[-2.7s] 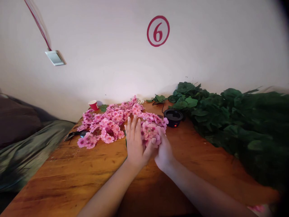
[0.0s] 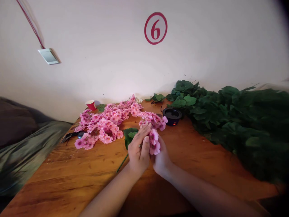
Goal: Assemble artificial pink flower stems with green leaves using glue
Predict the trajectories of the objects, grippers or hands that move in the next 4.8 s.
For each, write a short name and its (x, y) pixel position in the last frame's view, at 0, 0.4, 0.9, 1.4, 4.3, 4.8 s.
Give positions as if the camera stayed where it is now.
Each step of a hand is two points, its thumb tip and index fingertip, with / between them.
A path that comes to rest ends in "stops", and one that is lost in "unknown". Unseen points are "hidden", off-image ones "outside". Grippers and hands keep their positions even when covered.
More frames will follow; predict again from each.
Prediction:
pink blossom cluster: (153, 142) (154, 144) (151, 139) (153, 139) hidden (141, 142)
left hand: (147, 139)/(152, 130) (154, 142)/(154, 142) (152, 139)/(152, 143) (152, 139)/(152, 132) unknown

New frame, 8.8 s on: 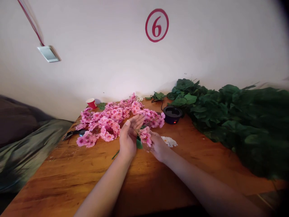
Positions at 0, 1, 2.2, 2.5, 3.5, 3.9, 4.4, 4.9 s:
pink blossom cluster: (145, 136) (147, 140) (144, 139) (145, 140) (146, 142) (147, 142) (163, 124) (167, 114)
left hand: (130, 120)/(139, 117) (148, 129)/(153, 129) (147, 129)/(145, 132) (147, 130)/(148, 132) (150, 133)/(147, 143) (149, 133)/(150, 141) (132, 131)/(134, 128) (139, 126)/(138, 127)
right hand: (145, 131)/(149, 142) (146, 131)/(148, 143) (146, 134)/(139, 142) (149, 132)/(140, 140) (153, 132)/(146, 144) (152, 130)/(149, 144) (168, 116)/(163, 129) unknown

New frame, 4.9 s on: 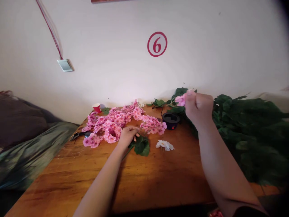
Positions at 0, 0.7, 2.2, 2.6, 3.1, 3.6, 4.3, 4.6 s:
pink blossom cluster: (165, 120) (170, 112) (172, 107) (168, 112) (163, 110) (158, 128) stops
left hand: (140, 129)/(139, 131) (144, 137)/(143, 138) (143, 134)/(144, 137) (144, 134)/(144, 137) (144, 136)/(144, 139) (146, 139)/(146, 141) stops

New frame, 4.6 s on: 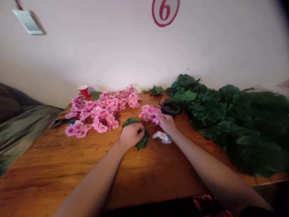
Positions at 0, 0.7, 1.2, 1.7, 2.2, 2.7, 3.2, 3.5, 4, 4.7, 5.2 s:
pink blossom cluster: (155, 118) (155, 118) (155, 117) (155, 119) (154, 123) (153, 124) (153, 125) (151, 125) (154, 116) hidden hidden
green leafy stem with pink blossoms: (140, 133) (140, 133) (140, 133) (140, 133) (140, 134) (140, 135) (140, 135) (139, 135) (139, 132) (124, 116) (117, 114)
left hand: (143, 131)/(142, 133) (143, 131)/(143, 132) (142, 129)/(143, 132) (141, 129)/(141, 132) (141, 130)/(142, 134) (139, 132)/(144, 133) (140, 131)/(143, 133) (140, 132)/(143, 134) (139, 125)/(139, 128) (114, 112)/(113, 120) unknown
right hand: (157, 114)/(162, 122) (156, 114)/(161, 123) (153, 117)/(155, 121) (149, 125)/(154, 127) (152, 128)/(157, 130) (153, 129)/(157, 130) (152, 130)/(156, 131) (152, 130)/(155, 131) (152, 120)/(156, 120) (140, 132)/(140, 132) (145, 127)/(147, 132)

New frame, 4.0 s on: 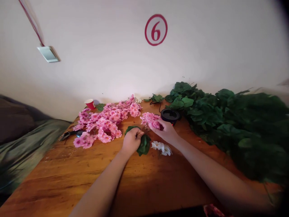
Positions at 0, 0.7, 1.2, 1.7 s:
green leafy stem with pink blossoms: (141, 140) (126, 126) (120, 124) (131, 119)
left hand: (141, 133)/(141, 136) (117, 123)/(116, 130) unknown
right hand: (153, 127)/(156, 128) (141, 140)/(141, 140) (146, 135)/(149, 139) (154, 125)/(153, 132)

